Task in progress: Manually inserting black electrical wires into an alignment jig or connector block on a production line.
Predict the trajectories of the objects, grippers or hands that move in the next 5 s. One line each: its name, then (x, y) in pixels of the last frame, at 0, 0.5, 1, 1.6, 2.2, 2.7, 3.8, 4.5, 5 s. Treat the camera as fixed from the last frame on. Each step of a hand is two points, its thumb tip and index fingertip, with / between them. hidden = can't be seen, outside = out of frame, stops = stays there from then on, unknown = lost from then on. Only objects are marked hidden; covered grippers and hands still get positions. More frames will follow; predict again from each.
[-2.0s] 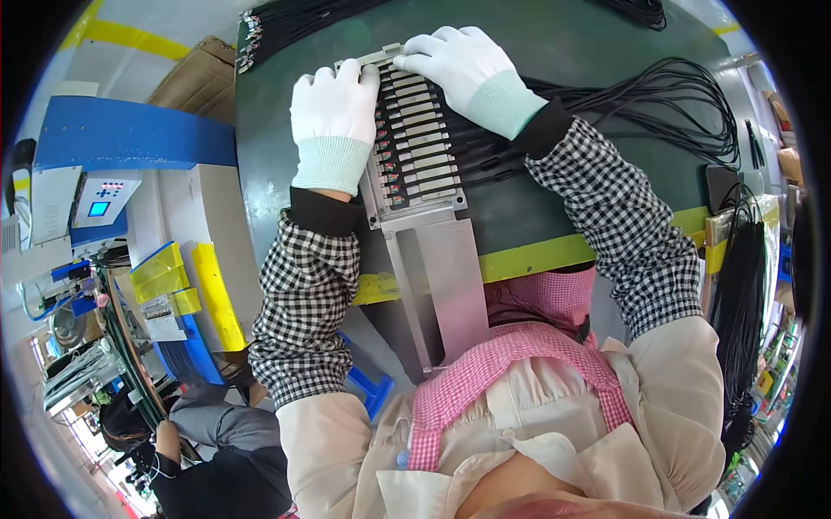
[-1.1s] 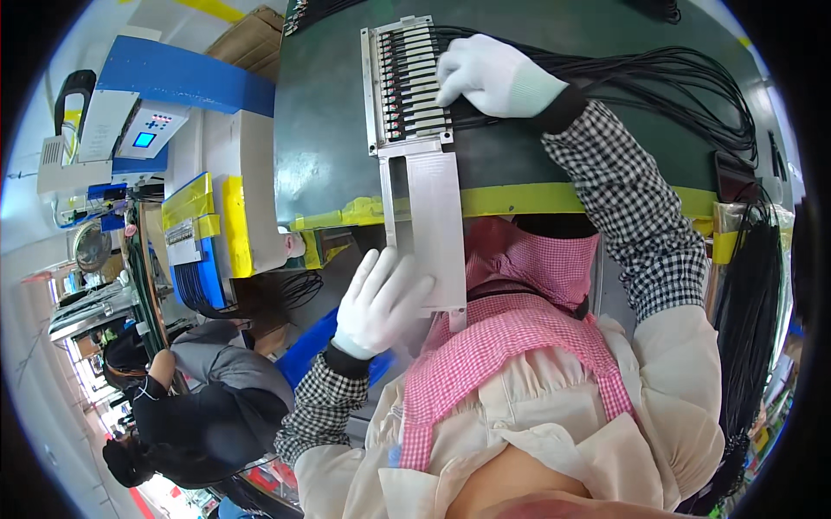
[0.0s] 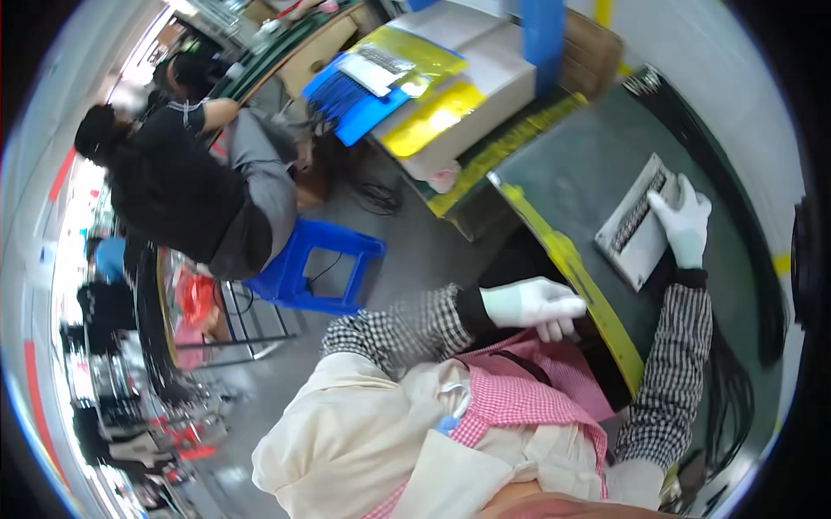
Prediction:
metal cable jig with hinged lid: (641, 223) (454, 224) (417, 258) (378, 265) (410, 240) (277, 161) (385, 64) (379, 68) (379, 73)
metal cable jig with hinged lid: (375, 69) (375, 69) (368, 73) (377, 74) (526, 106) stops
bundle of black cables: (725, 389) (489, 274) (461, 289) (412, 321) (368, 325) (184, 295) (277, 174) (258, 161) (258, 162)
bundle of black cables: (325, 136) (325, 136) (326, 153) (341, 169) (459, 206) stops
left hand: (579, 306)/(575, 323) (448, 272)/(459, 246) (407, 306)/(415, 276) (355, 309)/(366, 273) (381, 265)/(404, 216) (252, 167)/(284, 165) (293, 200)/(318, 188) (266, 187)/(297, 170) (260, 176)/(288, 160)
right hand: (651, 195)/(680, 172) (478, 160)/(493, 114) (389, 105)/(409, 63) (467, 123)/(447, 48) (574, 197)/(567, 141) (400, 74)/(389, 84) (419, 45)/(426, 58) (417, 49)/(423, 60) (412, 69)/(433, 72)

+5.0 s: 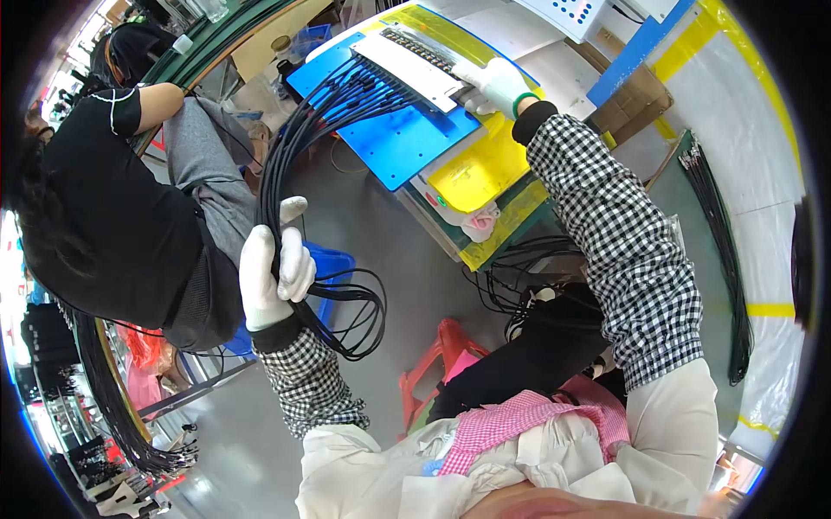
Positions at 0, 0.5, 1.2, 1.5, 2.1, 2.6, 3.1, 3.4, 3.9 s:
metal cable jig with hinged lid: (413, 67) (411, 70) (464, 42) (464, 42) (464, 42) (464, 42) (464, 42) (464, 42) hidden
metal cable jig with hinged lid: (677, 234) (669, 259) (662, 279) (666, 317) (647, 299) (670, 372) (649, 350) (663, 376) (654, 365)
bundle of black cables: (270, 214) (290, 223) (404, 111) stops
bundle of black cables: (519, 262) (519, 262) (542, 249) (530, 275) (525, 337) (554, 412) (492, 408) (542, 403) (559, 394)
left hand: (258, 222)/(301, 195) (292, 232)/(311, 220) (448, 212)/(437, 183) (564, 194)/(568, 215) (571, 384)/(573, 378) (602, 440)/(590, 455) (601, 434)/(592, 445) (610, 423)/(601, 438) (636, 432)/(626, 460)
right hand: (456, 72)/(472, 78) (463, 71)/(478, 74) (681, 332)/(686, 314) (647, 374)/(683, 360) (651, 355)/(658, 347) (701, 426)/(699, 408) (620, 162)/(638, 162) (647, 381)/(695, 316) (625, 414)/(675, 372)

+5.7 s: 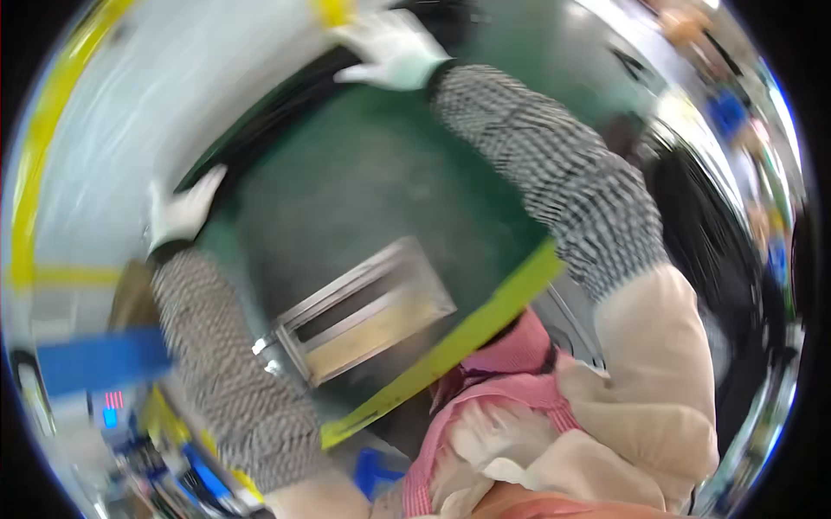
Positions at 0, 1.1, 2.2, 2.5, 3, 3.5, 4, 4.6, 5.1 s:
bundle of black cables: hidden hidden (706, 207) (710, 218) (705, 213) (711, 218) (697, 174) (726, 179) (711, 171)
right hand: (366, 72)/(363, 32) (672, 162)/(688, 162) (718, 189)/(703, 176) (722, 205)/(706, 189) (716, 204)/(703, 187) (726, 206)/(710, 187) (684, 179)/(691, 187) (713, 175)/(717, 185) (701, 173)/(706, 183)

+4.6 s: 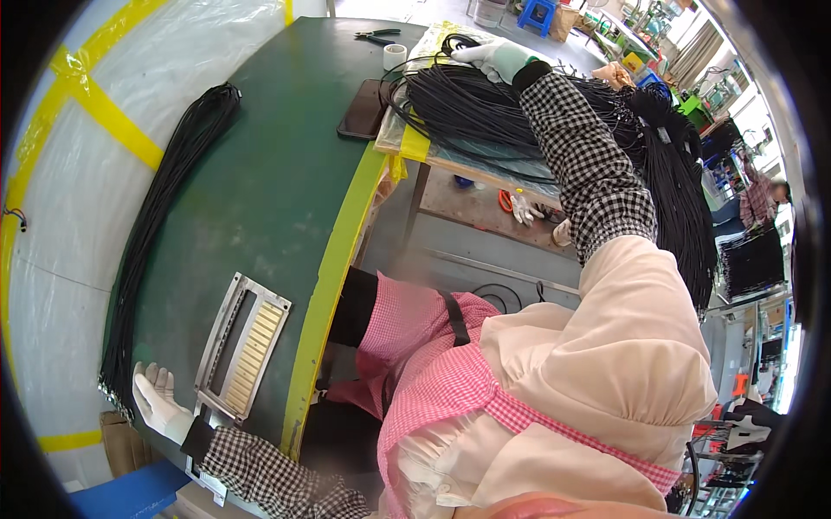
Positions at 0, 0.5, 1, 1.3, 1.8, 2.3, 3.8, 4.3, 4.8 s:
bundle of black cables: (461, 47) (450, 55) (443, 67) (456, 50) (500, 84) (494, 97) (628, 51) (498, 64) (92, 308)
left hand: (134, 381)/(136, 369) (133, 381)/(136, 370) (134, 382)/(136, 370) (137, 381)/(138, 369) (137, 382)/(139, 370) (136, 383)/(139, 370) (132, 298)/(140, 287) (93, 349)/(86, 334) unknown
right hand: (446, 55)/(459, 59) (443, 64)/(456, 68) (440, 87)/(451, 82) (452, 67)/(461, 69) (499, 68)/(481, 60) (495, 79)/(482, 78) unknown

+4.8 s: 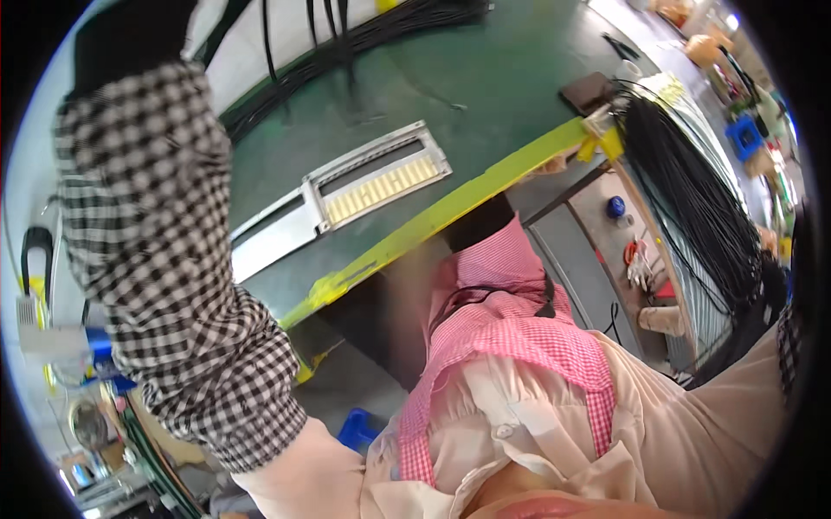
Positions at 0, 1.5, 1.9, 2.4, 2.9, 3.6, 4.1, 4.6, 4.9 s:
metal cable jig with hinged lid: (377, 175) (371, 187) (296, 190) (309, 189) stops
bundle of black cables: (318, 32) (458, 99) (439, 113) (447, 108) (431, 84) (428, 80) (416, 97) (404, 104) (407, 104)
right hand: (466, 96)/(465, 80) (395, 117)/(396, 115) (385, 167)/(370, 139) (384, 152)/(371, 119) (342, 208)/(331, 192) (332, 160)/(317, 143) (363, 195)/(348, 187) (345, 192)/(344, 186) (354, 193)/(347, 191)

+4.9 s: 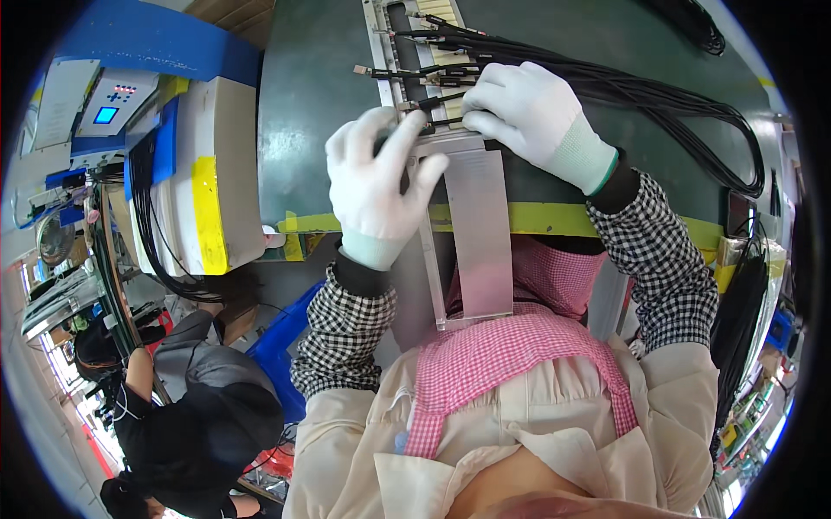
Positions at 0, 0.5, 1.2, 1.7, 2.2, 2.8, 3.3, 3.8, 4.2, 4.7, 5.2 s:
bundle of black cables: (610, 87) (620, 91) (643, 101) (650, 103) (642, 110) (627, 95) (625, 94) (628, 92) (644, 107) (647, 109) (639, 102)
left hand: (436, 149)/(420, 116) (433, 143)/(430, 116) (448, 123)/(452, 105) (439, 104)/(442, 101) (430, 122)/(432, 99) (390, 136)/(391, 110) (430, 136)/(431, 113) (439, 135)/(436, 116) (432, 86)/(426, 73) (416, 92)/(404, 92) (409, 116)/(404, 97)
right hand: (480, 114)/(475, 107) (525, 126)/(496, 109) (483, 134)/(465, 110) (483, 82)/(481, 61) (508, 111)/(495, 98) (480, 106)/(477, 98) (477, 112)/(467, 100) (514, 117)/(490, 98) (489, 97)/(484, 78) (501, 70)/(501, 54) (478, 87)/(477, 79)

